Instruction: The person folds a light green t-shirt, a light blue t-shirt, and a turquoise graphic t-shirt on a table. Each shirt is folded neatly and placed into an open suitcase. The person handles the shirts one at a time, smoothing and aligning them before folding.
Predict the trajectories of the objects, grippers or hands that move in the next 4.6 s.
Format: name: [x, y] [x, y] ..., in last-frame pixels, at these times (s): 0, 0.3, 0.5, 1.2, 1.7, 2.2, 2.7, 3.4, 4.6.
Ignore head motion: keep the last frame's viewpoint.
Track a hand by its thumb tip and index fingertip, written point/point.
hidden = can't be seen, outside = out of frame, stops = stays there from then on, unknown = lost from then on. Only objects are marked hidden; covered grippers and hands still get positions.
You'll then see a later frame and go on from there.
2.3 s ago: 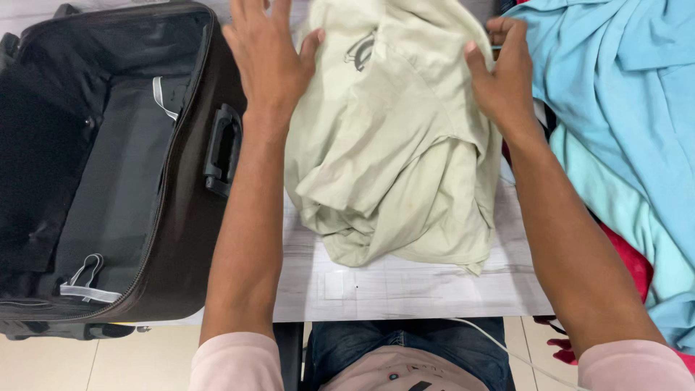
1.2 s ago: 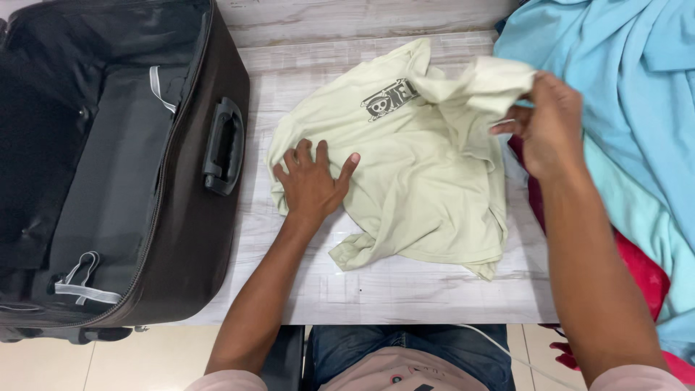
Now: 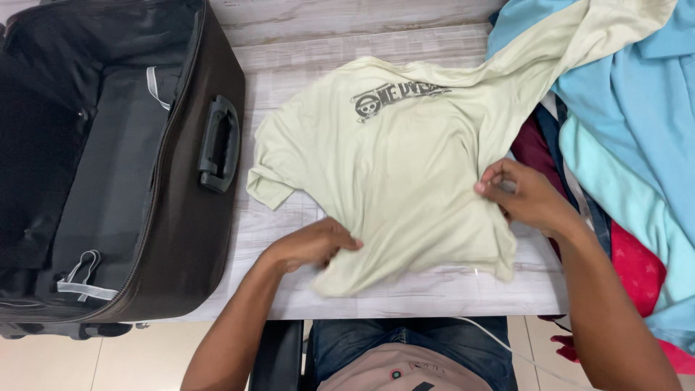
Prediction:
light green graphic t-shirt: [410, 172] [411, 195] [407, 195] [373, 174] [371, 171] [370, 165] [364, 165] [366, 174] [391, 177]
left hand: [367, 236]/[356, 258] [349, 189]/[327, 202] [374, 158]/[343, 120] [330, 123]/[299, 77] [316, 125]/[291, 80] [319, 125]/[289, 90] [434, 123]/[425, 119] [384, 81]/[384, 84] [440, 71]/[427, 63]
right hand: [473, 182]/[477, 180] [475, 151]/[490, 150] [444, 123]/[450, 108] [399, 120]/[424, 69] [425, 103]/[451, 72] [499, 73]/[542, 48] [531, 23]/[540, 24] [458, 193]/[477, 189] [498, 262]/[512, 239]

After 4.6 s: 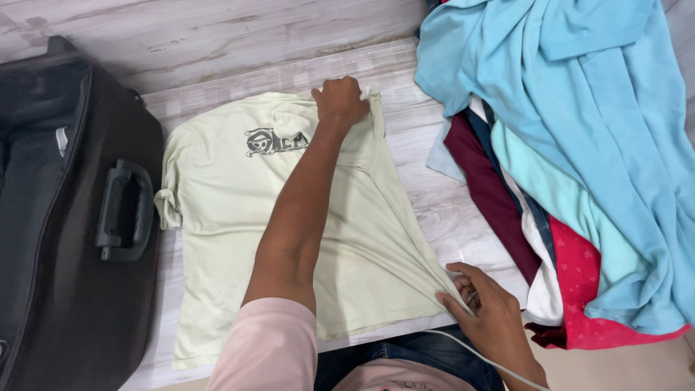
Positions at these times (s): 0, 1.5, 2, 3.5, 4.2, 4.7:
light green graphic t-shirt: [331, 217] [328, 209] [311, 217] [345, 191] stops
left hand: [368, 102]/[355, 95] [233, 158]/[219, 140] [214, 198]/[202, 183] [356, 97]/[348, 95] [321, 85]/[299, 78] [332, 99]/[316, 76]
right hand: [442, 295]/[453, 269] [401, 258]/[410, 241] [323, 165]/[340, 116] [372, 120]/[373, 112] [363, 128]/[368, 112] [349, 148]/[352, 112]

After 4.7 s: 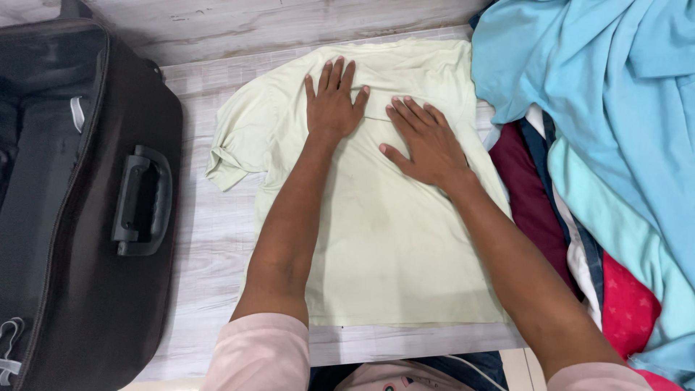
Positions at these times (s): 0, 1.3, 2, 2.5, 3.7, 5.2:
light green graphic t-shirt: [375, 187] [386, 195] [361, 193] [355, 189] [359, 194] [363, 183]
left hand: [366, 88]/[351, 60] [466, 106]/[445, 60] [280, 122]/[269, 94] [242, 171]/[215, 169] [271, 89]/[300, 44] [272, 176]/[229, 149]
right hand: [382, 147]/[389, 107] [431, 305]/[448, 254] [449, 273]/[459, 253] [363, 217]/[364, 200] [369, 210]/[371, 205] [369, 211]/[372, 207]

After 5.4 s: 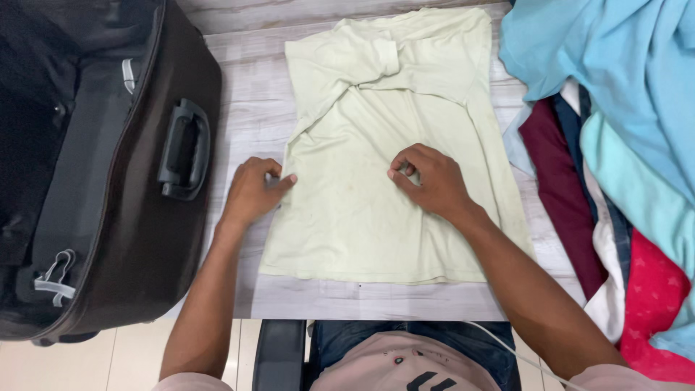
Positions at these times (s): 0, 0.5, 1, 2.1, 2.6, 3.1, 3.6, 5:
light green graphic t-shirt: [389, 150] [399, 152] [405, 154] [403, 172] [401, 178] [408, 185] [401, 168] [400, 174]
left hand: [297, 179]/[280, 174] [309, 233]/[282, 188] [321, 272]/[318, 234] [335, 271]/[303, 287] [298, 94]/[273, 91] [318, 81]/[306, 74] [295, 108]/[285, 107] [304, 290]/[313, 266]
right hand: [391, 173]/[398, 170] [328, 177]/[337, 163] [304, 182]/[306, 167] [497, 280]/[523, 278] [479, 96]/[510, 79] [464, 69]/[479, 51] [500, 115]/[513, 93] [543, 311]/[521, 277]

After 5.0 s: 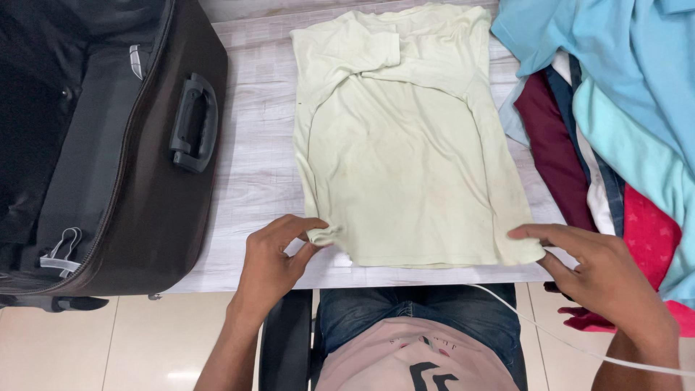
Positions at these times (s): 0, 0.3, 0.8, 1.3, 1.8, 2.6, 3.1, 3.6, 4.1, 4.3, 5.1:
light green graphic t-shirt: [402, 141] [409, 171] [399, 120] [398, 131] [393, 18] [390, 139] [398, 136] [400, 136] [389, 142] [394, 152] [389, 154]
left hand: [314, 247]/[322, 222] [323, 247]/[319, 232] [283, 51]/[285, 64] [315, 114]/[271, 86] [273, 19]/[269, 6] [311, 219]/[313, 191] [343, 198]/[351, 174] [346, 160]/[340, 129] [400, 248]/[371, 199] [408, 235]/[412, 218] [348, 118]/[346, 119]
right hand: [542, 261]/[520, 231] [573, 265]/[540, 256] [519, 30]/[516, 36] [461, 80]/[488, 54] outside [460, 147]/[466, 107] [454, 190]/[443, 176] [454, 160]/[469, 126] [437, 93]/[452, 54] [445, 101]/[472, 79] [421, 118]/[432, 104]

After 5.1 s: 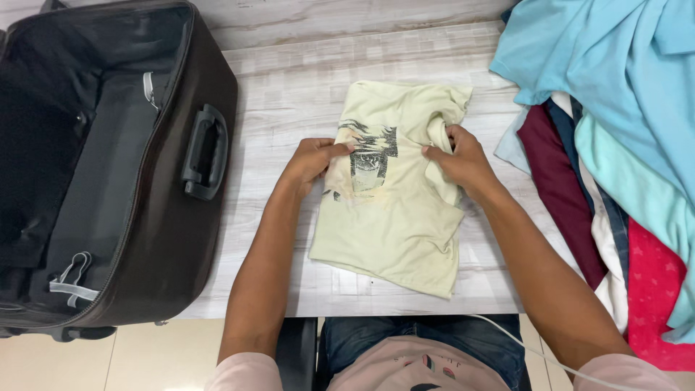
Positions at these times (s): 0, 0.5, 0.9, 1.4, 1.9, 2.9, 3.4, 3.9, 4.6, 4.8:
light green graphic t-shirt: [393, 182] [405, 89] [392, 188] [391, 184] [392, 188] [392, 195] [391, 189] [392, 187] [388, 163] [390, 168]
left hand: [352, 150]/[350, 150] [334, 85]/[341, 80] [341, 233]/[334, 245] [342, 190]/[321, 171] [369, 202]/[355, 190] [384, 241]/[378, 209] [360, 188]/[338, 178] [359, 185]/[349, 172] [337, 146]/[304, 137] [357, 150]/[322, 136]
right hand: [424, 150]/[435, 136] [465, 65]/[486, 24] [455, 221]/[444, 208] [434, 185]/[445, 160] [426, 188]/[450, 168] [449, 230]/[437, 206] [439, 183]/[446, 175] [413, 182]/[439, 146] [428, 147]/[467, 120] [415, 152]/[449, 121]

